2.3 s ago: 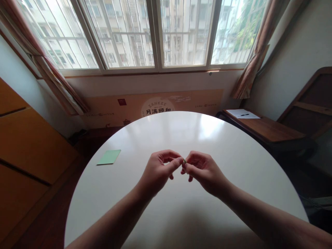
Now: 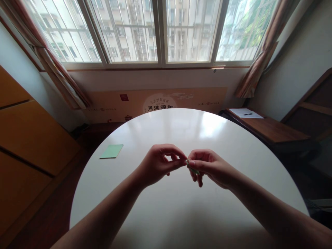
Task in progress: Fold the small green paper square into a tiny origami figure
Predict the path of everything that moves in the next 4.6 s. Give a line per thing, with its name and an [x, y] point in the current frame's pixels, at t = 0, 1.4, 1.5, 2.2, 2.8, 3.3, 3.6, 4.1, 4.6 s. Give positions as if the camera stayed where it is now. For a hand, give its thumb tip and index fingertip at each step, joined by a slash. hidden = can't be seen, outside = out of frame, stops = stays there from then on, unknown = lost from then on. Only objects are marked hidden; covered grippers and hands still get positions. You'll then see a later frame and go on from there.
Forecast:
small green folded origami paper: [188, 163] [189, 159] [189, 158] [198, 153] [189, 153] [188, 155] [188, 156] [188, 158] [187, 165]
left hand: [187, 162]/[186, 162] [184, 165]/[188, 165] [182, 164]/[188, 164] [186, 162]/[189, 165] [186, 158]/[187, 156] [185, 157]/[186, 155] [183, 158]/[188, 159] [181, 161]/[185, 162] [182, 165]/[186, 168]
right hand: [188, 164]/[190, 169] [189, 162]/[188, 162] [189, 161]/[188, 162] [197, 152]/[199, 158] [190, 154]/[189, 159] [189, 155]/[190, 161] [188, 156]/[188, 161] [187, 161]/[186, 162] [186, 164]/[187, 169]

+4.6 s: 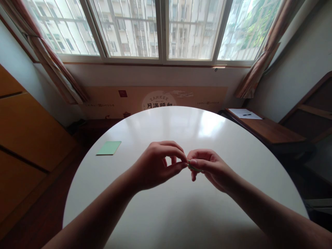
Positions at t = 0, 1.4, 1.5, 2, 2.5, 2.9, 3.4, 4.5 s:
small green folded origami paper: [189, 164] [190, 159] [191, 159] [193, 158] [197, 155] [195, 149] [191, 154] [190, 159]
left hand: [184, 164]/[188, 167] [185, 161]/[188, 165] [186, 162]/[189, 165] [189, 162]/[193, 163] [187, 161]/[189, 165] [190, 157]/[190, 155] [192, 155]/[190, 158] [189, 157]/[187, 159]
right hand: [189, 163]/[189, 167] [189, 162]/[189, 163] [190, 161]/[190, 163] [191, 159]/[191, 161] [194, 155]/[194, 162] [195, 151]/[193, 148] [192, 153]/[194, 157] [190, 165]/[193, 157]

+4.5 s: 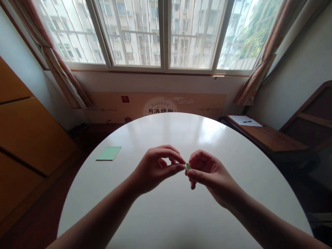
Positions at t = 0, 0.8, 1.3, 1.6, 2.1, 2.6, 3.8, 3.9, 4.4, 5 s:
small green folded origami paper: [187, 168] [186, 178] [185, 175] [187, 172] [193, 168] [202, 164] [187, 163] [189, 163] [186, 164] [185, 159]
left hand: [186, 166]/[184, 168] [183, 176]/[184, 178] [175, 179]/[182, 182] [178, 175]/[183, 181] [185, 171]/[191, 177] [185, 170]/[192, 176] [186, 162]/[185, 165] [185, 160]/[184, 164] [182, 159]/[182, 163] [183, 157]/[183, 159]
right hand: [187, 174]/[191, 166] [186, 180]/[187, 181] [183, 181]/[184, 180] [183, 177]/[185, 178] [190, 173]/[191, 175] [196, 167]/[198, 173] [187, 165]/[190, 166] [187, 164]/[190, 166] [187, 162]/[185, 161] [183, 164]/[182, 165]

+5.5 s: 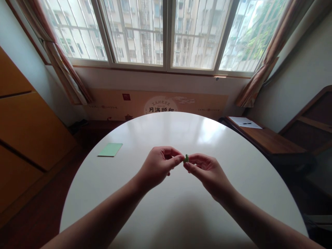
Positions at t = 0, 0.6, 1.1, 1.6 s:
right hand: [183, 166]/[182, 163] [186, 160]/[183, 162] stops

